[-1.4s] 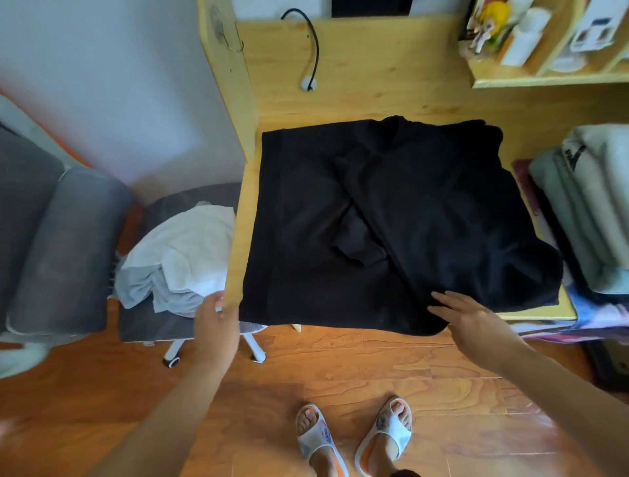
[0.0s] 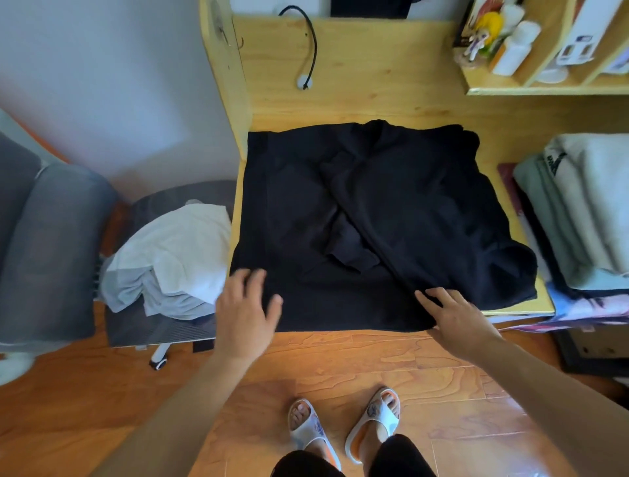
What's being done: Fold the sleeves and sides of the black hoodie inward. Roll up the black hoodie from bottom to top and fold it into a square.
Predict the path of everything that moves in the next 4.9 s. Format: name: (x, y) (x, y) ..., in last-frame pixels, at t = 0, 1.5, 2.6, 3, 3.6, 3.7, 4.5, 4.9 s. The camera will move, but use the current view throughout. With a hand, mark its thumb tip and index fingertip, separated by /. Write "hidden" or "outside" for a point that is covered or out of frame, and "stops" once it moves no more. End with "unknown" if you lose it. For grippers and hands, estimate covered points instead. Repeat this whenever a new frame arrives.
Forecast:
black hoodie: (378, 231) (393, 223) (386, 222) (375, 221) (376, 225) (374, 224) (381, 225) (387, 211)
left hand: (277, 298)/(262, 272) (381, 256)/(373, 226) (270, 236)/(266, 253) (267, 241)/(256, 231) (258, 250)/(242, 232) (271, 251)/(268, 218) (287, 180)/(274, 154) (282, 168)/(279, 162)
right hand: (427, 326)/(416, 284) (493, 228)/(479, 224) (400, 251)/(397, 237) (395, 248)/(402, 243) (395, 254)/(402, 244) (398, 258)/(402, 245) (398, 170)/(396, 145) (425, 166)/(424, 154)

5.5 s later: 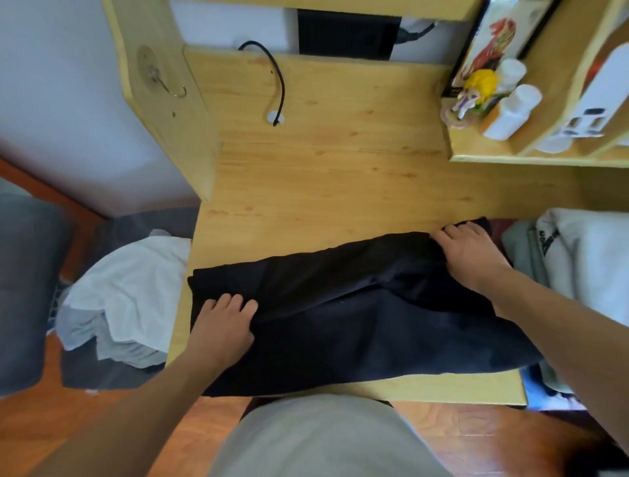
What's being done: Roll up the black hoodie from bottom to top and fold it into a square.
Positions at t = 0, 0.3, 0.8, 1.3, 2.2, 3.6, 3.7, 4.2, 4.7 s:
black hoodie: (354, 315) (347, 317) (346, 325) (329, 317) (339, 329) (348, 297) (357, 303) (373, 310) (408, 333)
left hand: (252, 321)/(255, 301) (234, 312)/(237, 299) (261, 350)/(255, 339) (379, 329)/(390, 298) (205, 324)/(179, 320) (412, 287)/(398, 270) (424, 294)/(410, 276) (436, 343)/(413, 305) (389, 275)/(347, 259)
right hand: (453, 263)/(436, 237) (466, 312)/(451, 289) (466, 331)/(448, 300) (402, 294)/(410, 265) (332, 327)/(345, 295) (391, 342)/(388, 299) (414, 331)/(400, 303) (397, 288)/(408, 282) (385, 322)/(359, 297)

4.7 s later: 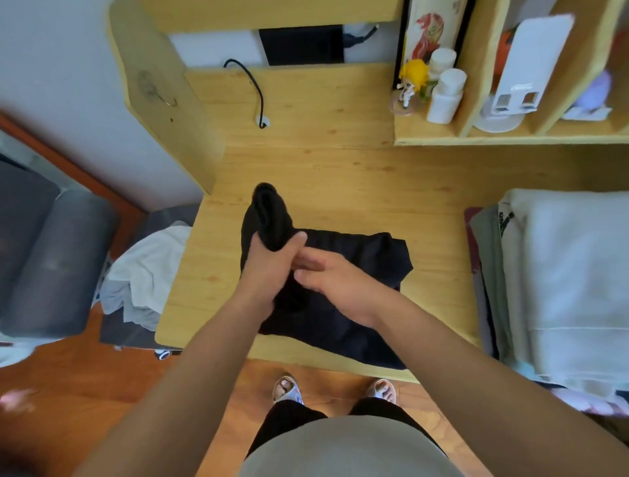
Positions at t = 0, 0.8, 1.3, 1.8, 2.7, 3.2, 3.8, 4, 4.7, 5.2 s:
black hoodie: (324, 290) (270, 278) (312, 275) (327, 275) (333, 276) (350, 287) (353, 293) (349, 293) (355, 291) (353, 288)
left hand: (307, 237)/(285, 228) (173, 256)/(171, 254) (292, 242)/(285, 193) (378, 278)/(365, 238) (330, 287)/(322, 256) (347, 291)/(360, 261) (274, 246)/(278, 254) (262, 245)/(264, 256) (356, 290)/(358, 258) (335, 286)/(325, 257)
right hand: (293, 273)/(278, 253) (372, 299)/(357, 256) (363, 288)/(365, 258) (381, 290)/(383, 272) (392, 263)/(398, 258) (346, 228)/(362, 202) (357, 188)/(381, 203) (369, 205)/(372, 211) (404, 275)/(418, 275) (375, 255)/(393, 230)

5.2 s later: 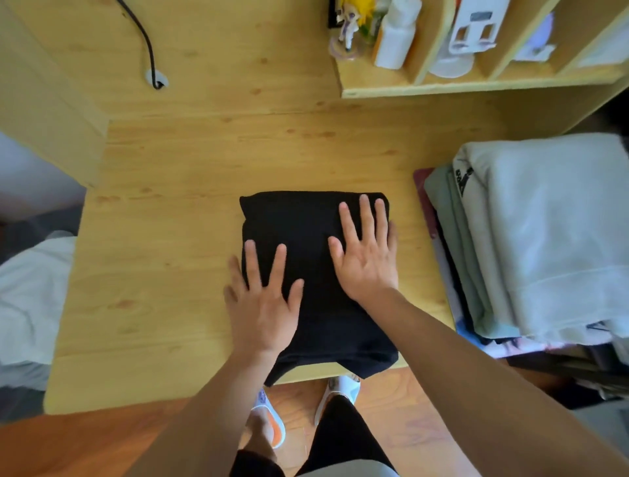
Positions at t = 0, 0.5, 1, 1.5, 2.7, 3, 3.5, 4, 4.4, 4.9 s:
black hoodie: (316, 280) (320, 297) (294, 322) (274, 290) (565, 301) outside (598, 241) (541, 241) (572, 194) (572, 194)
left hand: (295, 282)/(276, 249) (292, 329)/(276, 340) (197, 319)/(176, 307) (232, 337)/(240, 352) (578, 308)/(529, 299) outside (628, 184)/(616, 138) (575, 187)/(543, 150) (432, 237)/(411, 205) outside
right hand: (337, 236)/(352, 204) (367, 311)/(389, 305) (304, 424)/(310, 439) (288, 256)/(308, 229) outside outside outside (604, 171)/(598, 144) (536, 178)/(521, 140) outside

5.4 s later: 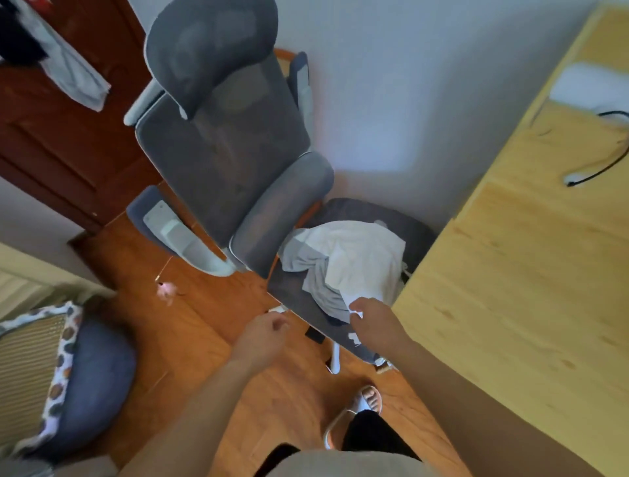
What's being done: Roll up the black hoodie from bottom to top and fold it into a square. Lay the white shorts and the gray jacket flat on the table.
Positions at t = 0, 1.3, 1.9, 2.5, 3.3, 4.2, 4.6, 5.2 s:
white and gray jacket: (346, 264) (382, 178) outside outside outside outside outside (556, 384)
left hand: (285, 322)/(292, 325) (330, 53)/(350, 45) unknown
right hand: (359, 312)/(356, 314) outside unknown

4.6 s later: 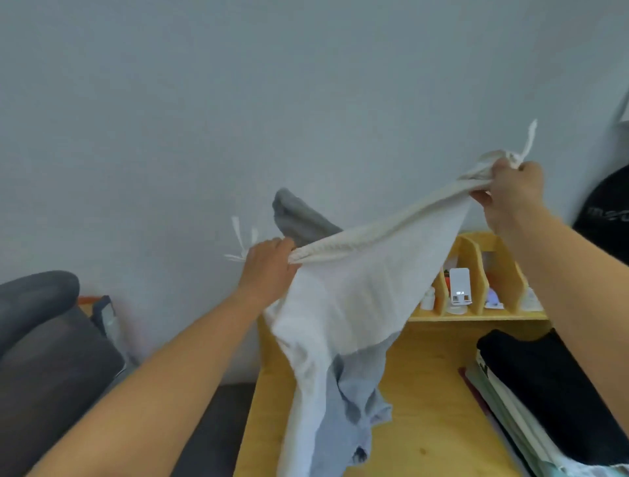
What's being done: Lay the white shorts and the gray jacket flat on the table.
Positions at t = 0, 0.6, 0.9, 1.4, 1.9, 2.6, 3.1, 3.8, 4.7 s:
white and gray jacket: (349, 315) (350, 434) (356, 459) (339, 291) (365, 307) (371, 420) (367, 405) (362, 412) (354, 424)
left hand: (297, 259)/(291, 251) (218, 458)/(225, 441) outside (282, 212)/(280, 211) (282, 272)/(282, 267) outside (263, 450)/(261, 449) outside/(270, 461) outside
right hand: (499, 163)/(500, 163) (483, 468)/(479, 463) outside (436, 205)/(434, 199) (471, 264)/(467, 253) outside/(502, 473) (502, 455)/(498, 451) outside/(491, 475) outside

